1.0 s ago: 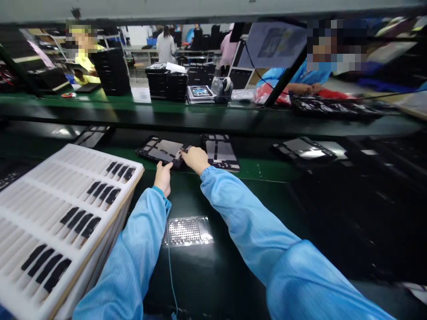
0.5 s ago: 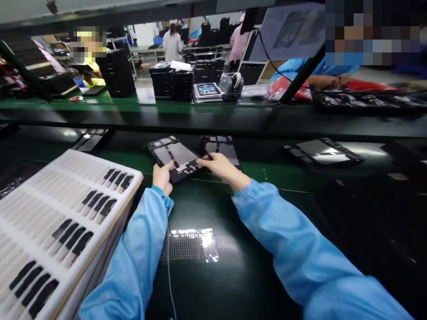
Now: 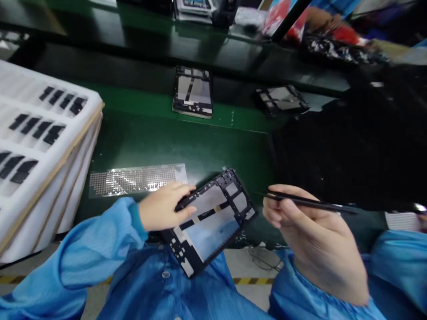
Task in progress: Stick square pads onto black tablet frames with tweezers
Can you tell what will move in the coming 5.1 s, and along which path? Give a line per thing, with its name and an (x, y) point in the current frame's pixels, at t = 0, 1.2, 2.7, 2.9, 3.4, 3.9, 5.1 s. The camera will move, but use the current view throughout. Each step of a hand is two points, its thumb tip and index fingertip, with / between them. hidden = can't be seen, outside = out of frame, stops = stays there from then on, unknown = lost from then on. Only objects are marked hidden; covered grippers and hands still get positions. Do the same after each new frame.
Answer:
black tablet frame: (208, 222) (187, 212) stops
black tweezers: (307, 203) (187, 155) (185, 156) (205, 176) (204, 202) (184, 157) (219, 171)
clear sheet of square pads: (137, 180) (161, 181) (159, 182) (160, 182) (161, 179) (161, 182) (164, 181)
left hand: (202, 200)/(195, 184) (165, 172)/(169, 172) (167, 172)/(170, 173) (168, 173)/(170, 172) (174, 171)/(169, 173) (168, 175)/(169, 171) (171, 174)/(169, 169)
right hand: (281, 196)/(270, 188) (178, 164)/(180, 163) (174, 169)/(177, 164) (192, 184)/(191, 178) (188, 208)/(185, 197) (170, 172)/(176, 165) (201, 178)/(202, 173)

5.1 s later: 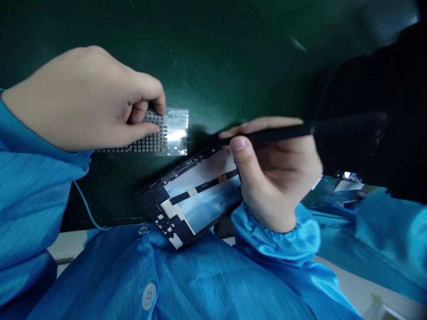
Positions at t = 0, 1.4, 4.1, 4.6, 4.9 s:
black tablet frame: (197, 191) (197, 191) outside outside outside
black tablet frame: hidden hidden outside outside (199, 27)
black tweezers: (294, 132) (289, 144) hidden hidden hidden
clear sheet of square pads: (143, 138) (144, 136) (27, 128) (104, 143) (104, 143)
left hand: (159, 121)/(150, 109) (134, 101)/(142, 85) (160, 136)/(151, 121) outside/(145, 39) outside
right hand: (229, 139)/(233, 127) (241, 145)/(245, 139) outside unknown

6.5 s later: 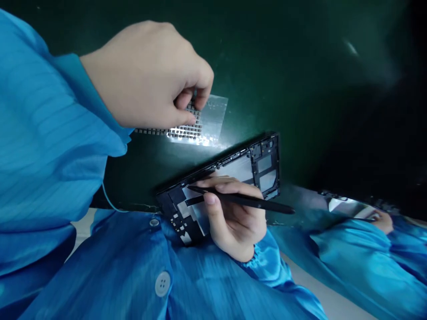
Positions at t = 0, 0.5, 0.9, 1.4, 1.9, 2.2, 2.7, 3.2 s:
black tweezers: (240, 199) (278, 174) (271, 94) (269, 96) (261, 193) (255, 153) (254, 153) (255, 178)
left hand: (186, 115)/(185, 103) (184, 113)/(187, 103) (185, 113)/(186, 100) (187, 110)/(186, 99) (187, 112)/(185, 97) (189, 112)/(189, 101) (232, 128)/(185, 104) (235, 131)/(185, 106)
right hand: (206, 198)/(217, 193) (210, 172)/(220, 161) (212, 120)/(222, 112) (215, 124)/(226, 117) (221, 185)/(231, 182) (214, 163)/(217, 155) (209, 162)/(213, 154) (209, 187)/(216, 178)

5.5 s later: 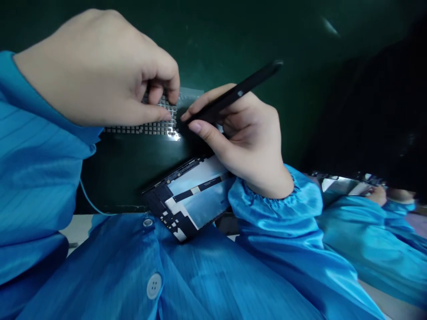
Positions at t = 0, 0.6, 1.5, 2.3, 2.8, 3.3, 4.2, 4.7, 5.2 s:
black tablet frame: (195, 193) (195, 193) (195, 193) (195, 193) (234, 181) (223, 177) outside outside outside
black tweezers: (230, 97) (257, 92) (316, 131) (312, 32) (308, 196) (323, 236) hidden hidden hidden
clear sheet of square pads: (150, 124) (150, 124) (151, 122) (150, 117) (156, 108) (156, 108) (69, 98) (88, 96) (88, 96)
left hand: (180, 107)/(162, 94) (180, 113)/(164, 91) (174, 109)/(153, 82) (192, 84)/(169, 91) (213, 208)/(181, 166) (207, 202)/(186, 156) (178, 112)/(162, 100) unknown
right hand: (184, 125)/(193, 113) (214, 117)/(220, 110) (244, 133)/(249, 123) (260, 54)/(260, 56) (282, 191)/(286, 188) (292, 213)/(290, 213) outside unknown

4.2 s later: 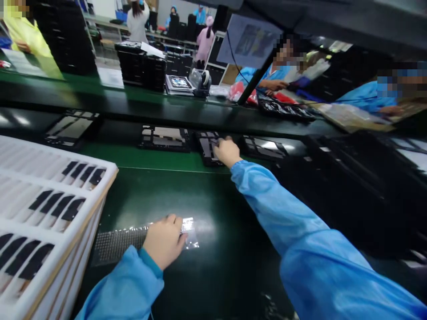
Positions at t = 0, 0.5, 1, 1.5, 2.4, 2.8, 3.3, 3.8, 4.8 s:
black tablet frame: (165, 137) (173, 166) (195, 225) (223, 301) stops
black tweezers: hidden hidden (333, 281) (198, 212) (225, 291) (224, 276) (200, 222) (230, 275) (200, 223)
clear sheet of square pads: (140, 240) (151, 239) (151, 239) (170, 242) (177, 245) (179, 246) (176, 247) (178, 246) (176, 249)
left hand: (188, 234)/(179, 229) (165, 185)/(162, 182) unknown
right hand: (207, 146)/(212, 144) (184, 181)/(184, 195) (316, 284)/(306, 272) (187, 226)/(187, 218) (210, 296)/(207, 287) (203, 282)/(198, 269) (187, 234)/(191, 227) (217, 277)/(216, 271) (187, 239)/(190, 229)

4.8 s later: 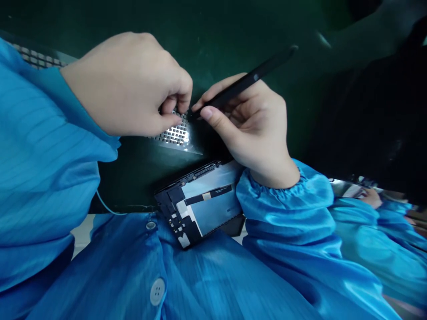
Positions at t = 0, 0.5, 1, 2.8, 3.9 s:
black tweezers: (244, 83) (326, 163) (322, 152) (336, 152) (354, 193)
clear sheet of square pads: (163, 132) (172, 127) hidden (170, 129) (160, 107)
right hand: (195, 114)/(201, 103) (277, 152)/(285, 148) (253, 149)/(256, 141) (250, 152)/(252, 143) (313, 188)/(311, 185)

